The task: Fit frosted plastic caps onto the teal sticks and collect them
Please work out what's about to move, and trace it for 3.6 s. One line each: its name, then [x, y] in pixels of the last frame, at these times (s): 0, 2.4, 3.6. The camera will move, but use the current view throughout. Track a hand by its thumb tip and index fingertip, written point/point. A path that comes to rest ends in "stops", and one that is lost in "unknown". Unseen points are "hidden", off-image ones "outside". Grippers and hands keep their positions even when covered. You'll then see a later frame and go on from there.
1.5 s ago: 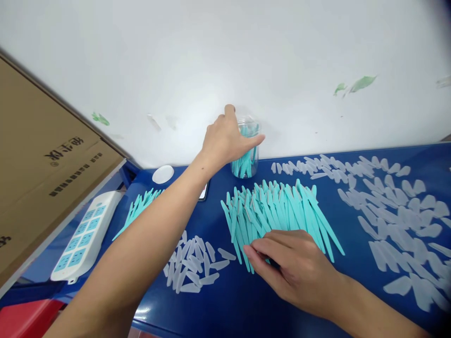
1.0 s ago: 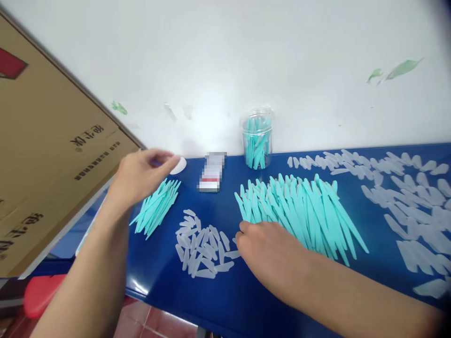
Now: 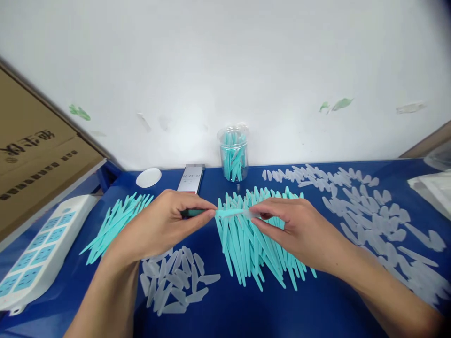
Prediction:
left hand: [216, 214]/[218, 220] [128, 215]/[123, 212] [164, 194]/[166, 195]

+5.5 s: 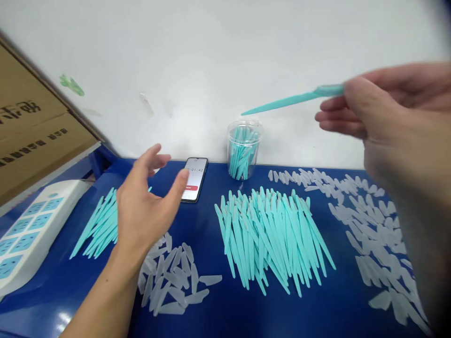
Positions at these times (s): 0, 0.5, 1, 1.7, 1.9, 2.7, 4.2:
teal plastic stick: hidden hidden hidden [130, 193] [214, 211] [224, 232] [223, 215]
frosted plastic cap: [210, 280] [210, 280] [210, 280] [251, 214] [256, 216] [250, 231] [259, 213]
left hand: [187, 173]/[167, 148] [131, 192]/[123, 197] [128, 201]/[124, 195] [144, 197]/[138, 200] [208, 216]/[217, 211] [237, 231]/[243, 237] [225, 220]/[233, 218]

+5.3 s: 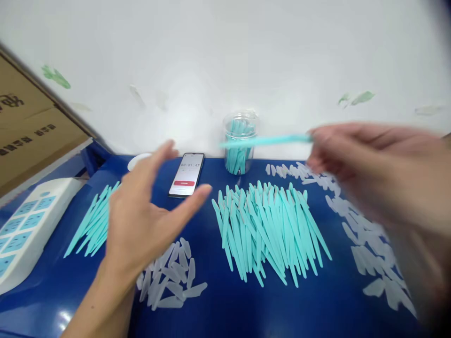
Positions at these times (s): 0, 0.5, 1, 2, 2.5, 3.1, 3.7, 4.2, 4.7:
teal plastic stick: hidden hidden hidden [215, 198] [223, 187] [245, 196] [225, 196] [237, 203] [234, 198]
frosted plastic cap: [196, 290] [196, 290] [196, 290] [256, 186] [224, 192] [247, 203] [273, 180] [265, 187] [274, 186]
left hand: [205, 187]/[182, 146] [127, 168]/[124, 171] [123, 205]/[117, 199] [210, 199]/[210, 205] [228, 190]/[228, 192] [242, 205]/[252, 199] [224, 202]/[220, 198] [241, 206]/[240, 203] [228, 203]/[239, 193]

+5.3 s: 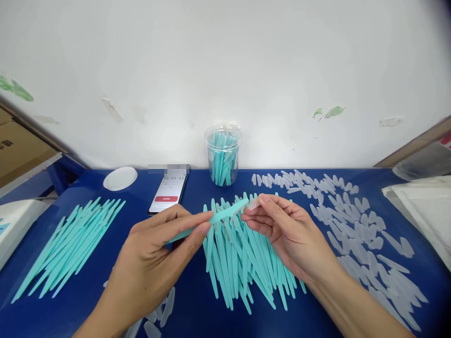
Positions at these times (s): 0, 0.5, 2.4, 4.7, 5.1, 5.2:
teal plastic stick: [210, 220] [219, 228] hidden hidden hidden hidden
frosted plastic cap: [254, 204] [243, 217] hidden hidden hidden hidden
teal plastic stick: hidden hidden [115, 217] [217, 156] hidden hidden
left hand: [206, 228]/[225, 216] [218, 231]/[231, 225] [127, 219]/[126, 220] [109, 188]/[110, 189] [97, 225]/[88, 223] [95, 231]/[88, 227]
right hand: [258, 200]/[253, 210] [246, 211]/[242, 219] unknown

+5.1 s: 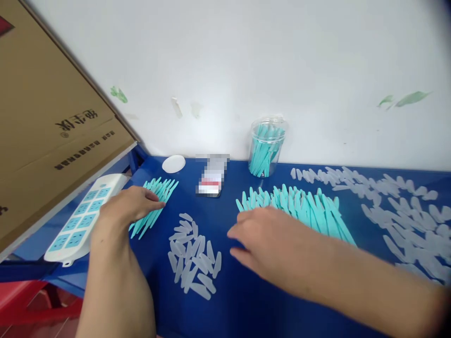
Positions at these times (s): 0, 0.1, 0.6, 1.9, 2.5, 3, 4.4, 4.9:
teal plastic stick: hidden hidden hidden [246, 210] [252, 211] [252, 207] [269, 188] hidden
frosted plastic cap: hidden hidden [211, 248] [279, 214] [278, 210] [276, 207] [300, 189] hidden
left hand: [160, 196]/[153, 194] [158, 201]/[152, 197] [163, 205]/[156, 206] [247, 212]/[252, 216] [258, 217]/[272, 211] [253, 213]/[264, 208] [246, 200]/[245, 182] [177, 159]/[174, 157]
right hand: [237, 245]/[241, 249] [239, 267]/[230, 268] [231, 285]/[225, 286] [283, 212]/[273, 217] [283, 217]/[278, 212] [285, 213]/[283, 218] [299, 204]/[295, 212] unknown

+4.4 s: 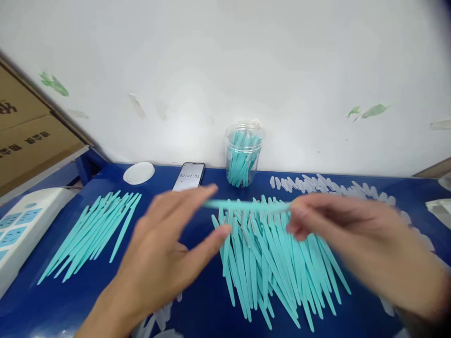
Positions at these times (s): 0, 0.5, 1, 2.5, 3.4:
left hand: [218, 225]/[218, 200] [129, 173]/[128, 169] [130, 194]/[123, 204] [223, 230]/[227, 224] [232, 229]/[238, 226]

